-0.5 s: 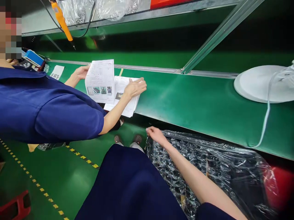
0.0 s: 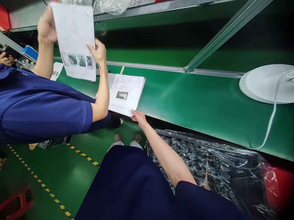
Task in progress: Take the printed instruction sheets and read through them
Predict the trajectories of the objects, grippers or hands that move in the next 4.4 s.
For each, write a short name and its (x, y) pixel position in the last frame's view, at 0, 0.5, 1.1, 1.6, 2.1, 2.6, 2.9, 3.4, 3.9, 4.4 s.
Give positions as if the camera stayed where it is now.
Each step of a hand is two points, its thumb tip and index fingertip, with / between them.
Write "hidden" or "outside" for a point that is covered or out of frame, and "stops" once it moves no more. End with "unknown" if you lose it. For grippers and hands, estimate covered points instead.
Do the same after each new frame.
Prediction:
stapled printed instruction sheets: (126, 95) (134, 107) (138, 124) (150, 124) (148, 136) (154, 140) (162, 140) (165, 138) (168, 140) (171, 149)
right hand: (132, 110)/(133, 114) (144, 125)/(144, 124) (155, 148)/(151, 149) (180, 146)/(179, 150) (235, 118)/(220, 120) (189, 126)/(192, 122) (198, 150)/(182, 148) (191, 155)/(190, 154) (198, 161)/(195, 160) (203, 175)/(198, 172)

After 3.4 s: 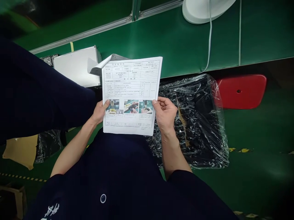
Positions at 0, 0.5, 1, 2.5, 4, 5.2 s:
stapled printed instruction sheets: (131, 97) (133, 97) (133, 104) (135, 109) (120, 103) (139, 96)
left hand: (110, 98)/(114, 99) (111, 99)/(115, 99) (108, 101)/(115, 97) (110, 103)/(116, 101) (103, 102)/(103, 103) (108, 95)/(112, 96)
right hand: (152, 99)/(153, 99) (157, 101)/(156, 102) (160, 109)/(159, 110) (164, 120)/(163, 117) (134, 119)/(132, 123) (157, 112)/(154, 115)

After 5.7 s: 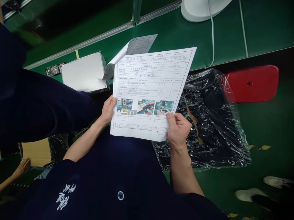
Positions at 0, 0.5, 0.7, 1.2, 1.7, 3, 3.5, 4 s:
stapled printed instruction sheets: (148, 95) (144, 97) (144, 98) (146, 99) (146, 98) (142, 107) (139, 109) (137, 109)
left hand: (118, 95)/(121, 97) (114, 98)/(118, 95) (114, 98)/(118, 97) (114, 99)/(119, 99) (114, 99)/(119, 100) (116, 99)/(122, 98) (117, 101)/(121, 101) (126, 102)/(119, 109)
right hand: (166, 111)/(163, 114) (166, 115)/(162, 117) (165, 116)/(161, 118) (166, 116)/(161, 119) (167, 115)/(162, 114) (238, 88)/(241, 82) (217, 101)/(215, 93) (177, 105)/(174, 107)

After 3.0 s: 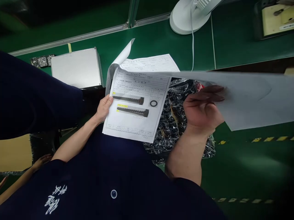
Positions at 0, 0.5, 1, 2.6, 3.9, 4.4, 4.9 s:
stapled printed instruction sheets: (136, 104) (135, 106) (132, 106) (138, 77) (148, 82) (146, 88) (147, 91)
left hand: (113, 95)/(118, 94) (114, 97)/(116, 98) (122, 98)/(115, 105) unknown
right hand: (215, 90)/(219, 85) (201, 99)/(200, 92) (167, 103)/(165, 105) (146, 79)/(145, 81) (158, 84)/(155, 86) (157, 88)/(155, 90) (160, 92)/(156, 94)

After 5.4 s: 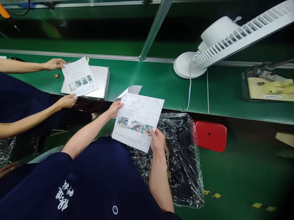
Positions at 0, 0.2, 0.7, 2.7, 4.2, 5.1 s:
stapled printed instruction sheets: (138, 121) (133, 126) (127, 126) (159, 187) outside outside
left hand: (124, 103)/(126, 102) (119, 107)/(120, 107) (110, 117)/(110, 118) (121, 174)/(128, 164) outside outside
right hand: (149, 127)/(148, 126) (145, 133)/(145, 132) (138, 136)/(141, 133) (182, 198)/(180, 183) unknown

